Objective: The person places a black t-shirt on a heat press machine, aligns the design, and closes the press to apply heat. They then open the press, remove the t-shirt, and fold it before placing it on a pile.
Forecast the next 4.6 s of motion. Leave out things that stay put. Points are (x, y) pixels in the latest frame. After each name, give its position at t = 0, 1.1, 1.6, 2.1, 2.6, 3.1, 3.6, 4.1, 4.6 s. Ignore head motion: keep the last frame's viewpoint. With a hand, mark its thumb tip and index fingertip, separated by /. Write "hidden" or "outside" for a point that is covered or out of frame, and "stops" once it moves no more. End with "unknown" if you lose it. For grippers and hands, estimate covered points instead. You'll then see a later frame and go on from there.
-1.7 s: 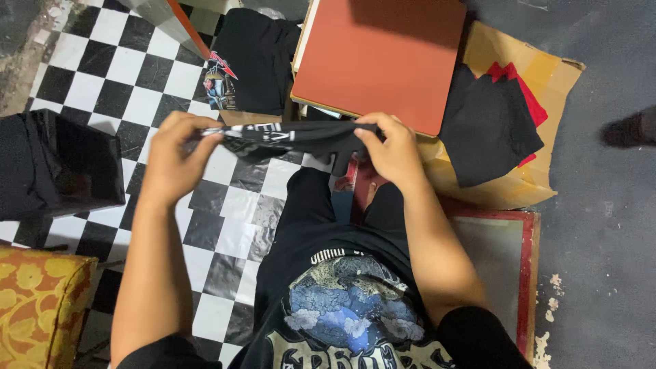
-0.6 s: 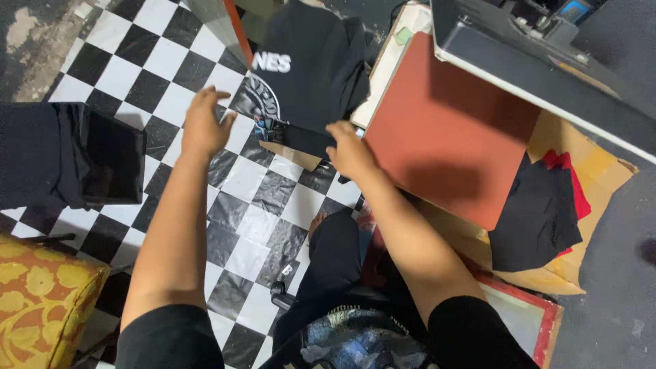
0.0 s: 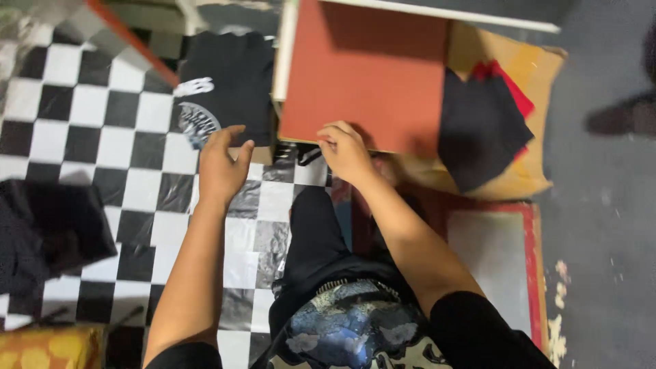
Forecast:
black t-shirt with skull print: (482, 128) (483, 145) (516, 144) (518, 213) (426, 222) (408, 201) (471, 213) (582, 113) (642, 156)
left hand: (251, 145)/(244, 130) (439, 184)/(439, 173) (442, 183)/(446, 172) (504, 198)/(498, 197) (461, 180)/(465, 175) (435, 165)/(429, 121) (467, 223)/(472, 181) (635, 51)/(604, 77) outside/(643, 58)
right hand: (321, 144)/(316, 136) (439, 202)/(450, 187) (529, 170)/(535, 164) outside (438, 245)/(456, 184) (436, 199)/(438, 179) (485, 175)/(483, 148) (611, 99)/(620, 52) outside

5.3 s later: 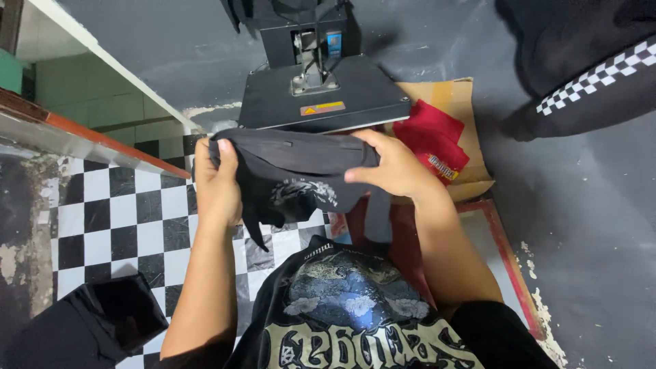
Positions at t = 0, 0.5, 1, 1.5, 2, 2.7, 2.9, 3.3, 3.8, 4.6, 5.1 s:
black t-shirt with skull print: (299, 179) (333, 174) (302, 184) (304, 181) (338, 192) (327, 189) (331, 189) (331, 191) (334, 193) (330, 189) (326, 181)
left hand: (221, 142)/(228, 146) (302, 190)/(287, 183) (261, 146)/(289, 150) (267, 152)/(256, 146) (323, 181)/(319, 175) (317, 177)/(314, 171) (324, 183)/(321, 169) (326, 179)/(325, 176) (325, 180)/(327, 181) (317, 176)/(317, 174) (318, 175)/(314, 170)
right hand: (345, 186)/(347, 146) (362, 127)/(366, 122) (337, 169)/(341, 147) (346, 162)/(344, 163) (338, 165)/(334, 155) (342, 175)/(343, 168) (340, 176)/(342, 170) (337, 178)/(336, 173) (342, 184)/(342, 185) (334, 186)/(336, 175) (330, 177)/(332, 171)

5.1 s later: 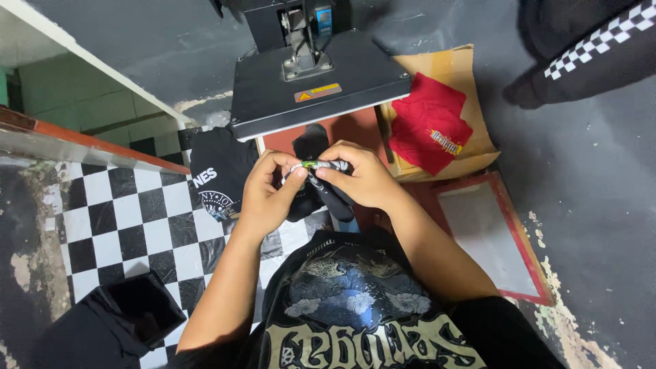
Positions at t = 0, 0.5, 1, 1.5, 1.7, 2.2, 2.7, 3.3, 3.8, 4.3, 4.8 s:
black t-shirt with skull print: (316, 178) (338, 172) (330, 167) (326, 175) (326, 168) (321, 177) (318, 180) (324, 184) (327, 181) (317, 179) (320, 180)
left hand: (306, 173)/(302, 168) (322, 165)/(317, 158) (305, 163)/(306, 168) (300, 179)/(297, 174) (300, 183)/(295, 175) (292, 188)/(284, 187) (286, 191)/(285, 193) (304, 195)/(293, 189) (305, 189)/(297, 187) (292, 181)/(284, 173) (298, 190)/(287, 189)
right hand: (319, 174)/(321, 168) (335, 167)/(335, 156) (349, 152)/(345, 146) (351, 154)/(349, 143) (348, 156)/(346, 147) (342, 162)/(336, 152) (330, 152)/(326, 149) (333, 167)/(339, 165) (338, 171)/(333, 155) (326, 165)/(323, 160) (328, 159)/(326, 156)

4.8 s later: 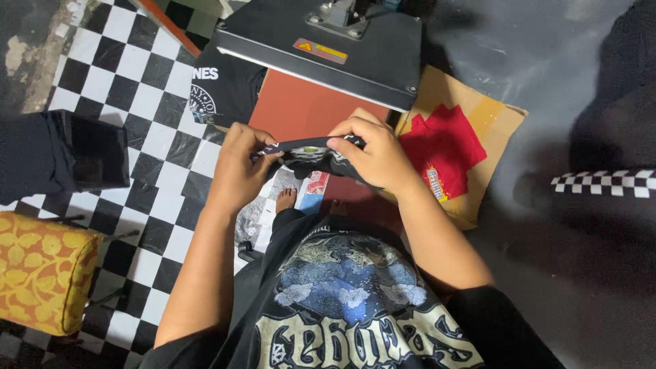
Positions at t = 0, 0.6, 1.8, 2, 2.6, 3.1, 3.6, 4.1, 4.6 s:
black t-shirt with skull print: (311, 156) (302, 166) (212, 162) (200, 167) (198, 182) (232, 170) (257, 159) (267, 159) (262, 162)
left hand: (283, 151)/(273, 143) (273, 155)/(274, 148) (188, 148)/(178, 141) (171, 151)/(169, 144) (168, 162)/(173, 160) (208, 155)/(210, 154) (227, 141)/(222, 137) (235, 135)/(228, 139) (239, 167)/(224, 161)
right hand: (330, 142)/(331, 138) (322, 142)/(318, 134) (235, 158)/(236, 149) (232, 160)/(229, 161) (230, 171)/(231, 168) (258, 164)/(259, 148) (276, 144)/(281, 132) (282, 134)/(283, 137) (291, 141)/(295, 138)

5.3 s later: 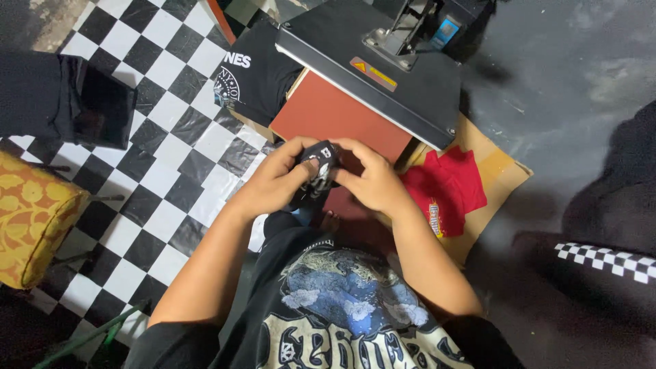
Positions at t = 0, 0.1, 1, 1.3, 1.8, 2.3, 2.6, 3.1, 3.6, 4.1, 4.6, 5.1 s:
black t-shirt with skull print: (318, 172) (317, 167) (321, 173) (323, 173) (322, 170) (317, 157) (327, 155) (317, 155) (308, 140) (316, 139) (333, 163) (335, 168)
left hand: (321, 168)/(329, 155) (316, 169)/(321, 150) (306, 165)/(304, 148) (302, 160)/(294, 151) (295, 149)/(292, 145) (282, 115)/(282, 118) (312, 156)/(304, 120) (296, 118)/(300, 120) (294, 122)/(287, 113) (309, 126)/(273, 89) (334, 163)/(323, 143) (323, 148)/(322, 142)
right hand: (328, 172)/(332, 142) (330, 163)/(333, 148) (338, 165)/(341, 157) (341, 162)/(343, 153) (346, 153)/(350, 141) (333, 161)/(345, 153) (336, 143)/(351, 121) (351, 125)/(368, 116) (332, 141)/(338, 135) (343, 145)/(349, 138) (343, 141)/(340, 142) (337, 162)/(351, 143)

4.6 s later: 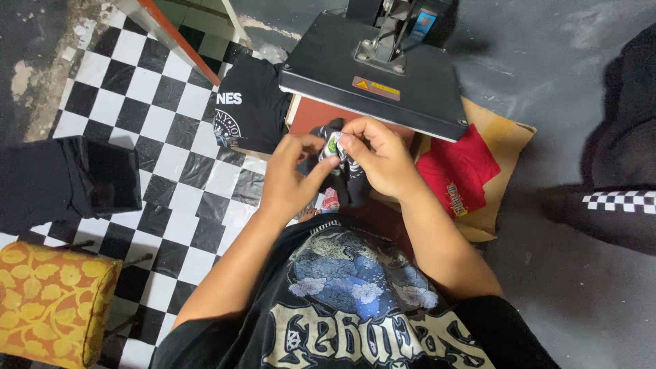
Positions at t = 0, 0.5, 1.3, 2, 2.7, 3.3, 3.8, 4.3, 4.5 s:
black t-shirt with skull print: (336, 162) (339, 166) (335, 169) (336, 168) (337, 170) (337, 170) (340, 168) (343, 171) (343, 174)
left hand: (337, 162)/(322, 146) (324, 151)/(322, 146) (326, 152)/(326, 144) (328, 155)/(329, 149) (326, 156)/(322, 157) (325, 155)/(321, 150) (335, 159)/(331, 153) stops
right hand: (341, 140)/(338, 142) (340, 160)/(348, 140) (340, 154)/(341, 149) (347, 159)/(346, 154) (351, 158)/(351, 154) (352, 163)/(355, 144) (349, 158)/(352, 147) (353, 160)/(356, 158) (353, 160)/(351, 156)

